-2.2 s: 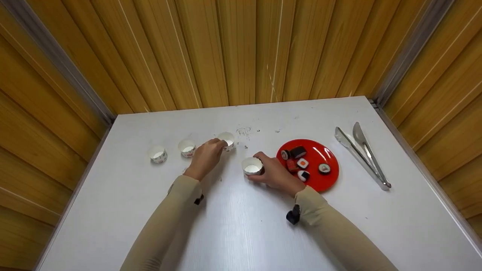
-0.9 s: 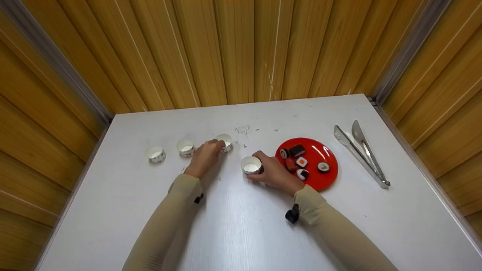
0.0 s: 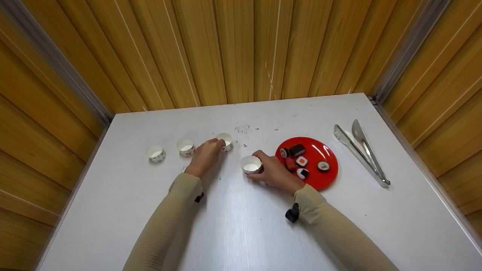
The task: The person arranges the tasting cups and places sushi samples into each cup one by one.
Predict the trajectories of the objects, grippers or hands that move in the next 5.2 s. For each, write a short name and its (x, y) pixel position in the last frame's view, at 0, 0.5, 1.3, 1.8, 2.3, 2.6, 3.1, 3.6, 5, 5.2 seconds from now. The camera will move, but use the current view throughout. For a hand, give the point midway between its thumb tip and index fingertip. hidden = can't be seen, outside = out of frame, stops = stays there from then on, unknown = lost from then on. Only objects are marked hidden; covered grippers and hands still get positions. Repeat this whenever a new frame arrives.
left hand: (224, 149) (226, 148) (229, 148) (230, 152) (231, 158) (235, 162) (243, 170) (250, 179) stops

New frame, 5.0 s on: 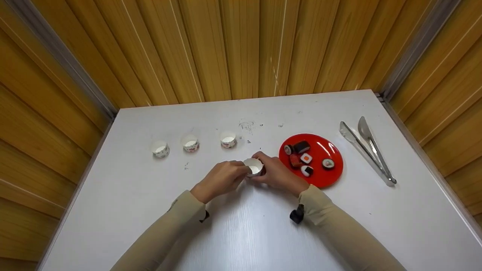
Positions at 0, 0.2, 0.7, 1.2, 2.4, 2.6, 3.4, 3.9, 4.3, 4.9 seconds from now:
white patterned paper cup: (252, 166) (252, 166) (251, 163) (236, 155) (175, 159) (168, 162) (153, 172) stops
left hand: (251, 178) (250, 177) (251, 173) (236, 165) (179, 170) (173, 173) (159, 181) (158, 181) (158, 182) (159, 175)

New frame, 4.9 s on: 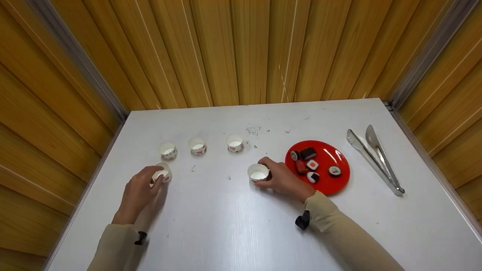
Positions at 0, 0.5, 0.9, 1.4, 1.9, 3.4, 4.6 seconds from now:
left hand: (167, 176) (181, 168) (193, 165) (220, 162) (242, 166) (259, 180) (258, 183)

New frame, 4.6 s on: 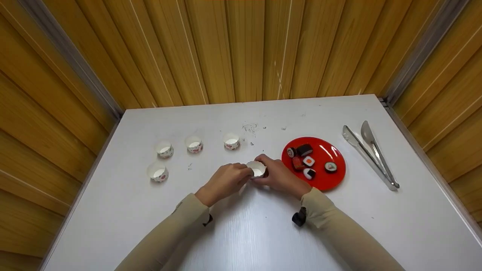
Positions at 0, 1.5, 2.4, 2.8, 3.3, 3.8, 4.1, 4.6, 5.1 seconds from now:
white patterned paper cup: (256, 169) (235, 158) (196, 164) (191, 167) stops
stack of patterned paper cups: (258, 172) (255, 171) (255, 171) (255, 171) (254, 171) (244, 167) (237, 164) (232, 163) (231, 163)
left hand: (254, 180) (235, 166) (198, 173) (193, 177) (192, 178) (192, 176) (192, 176) (188, 174) (174, 164)
right hand: (257, 176) (257, 176) (257, 176) (257, 176) (256, 175) (245, 171) (239, 169) (233, 164) (240, 157)

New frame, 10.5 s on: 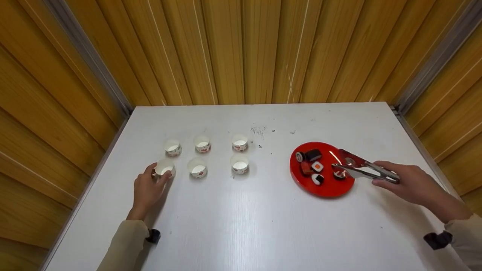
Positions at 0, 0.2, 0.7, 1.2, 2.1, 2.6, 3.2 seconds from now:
metal tongs: (364, 169) (364, 171) (363, 172) (363, 172) (361, 171) (341, 159) (311, 149)
round sushi roll with green center: (339, 174) (339, 174) (339, 174) (339, 172) (337, 170) (313, 158) (288, 149)
right hand: (377, 177) (376, 179) (375, 182) (376, 181) (374, 179) (359, 167) (323, 152)

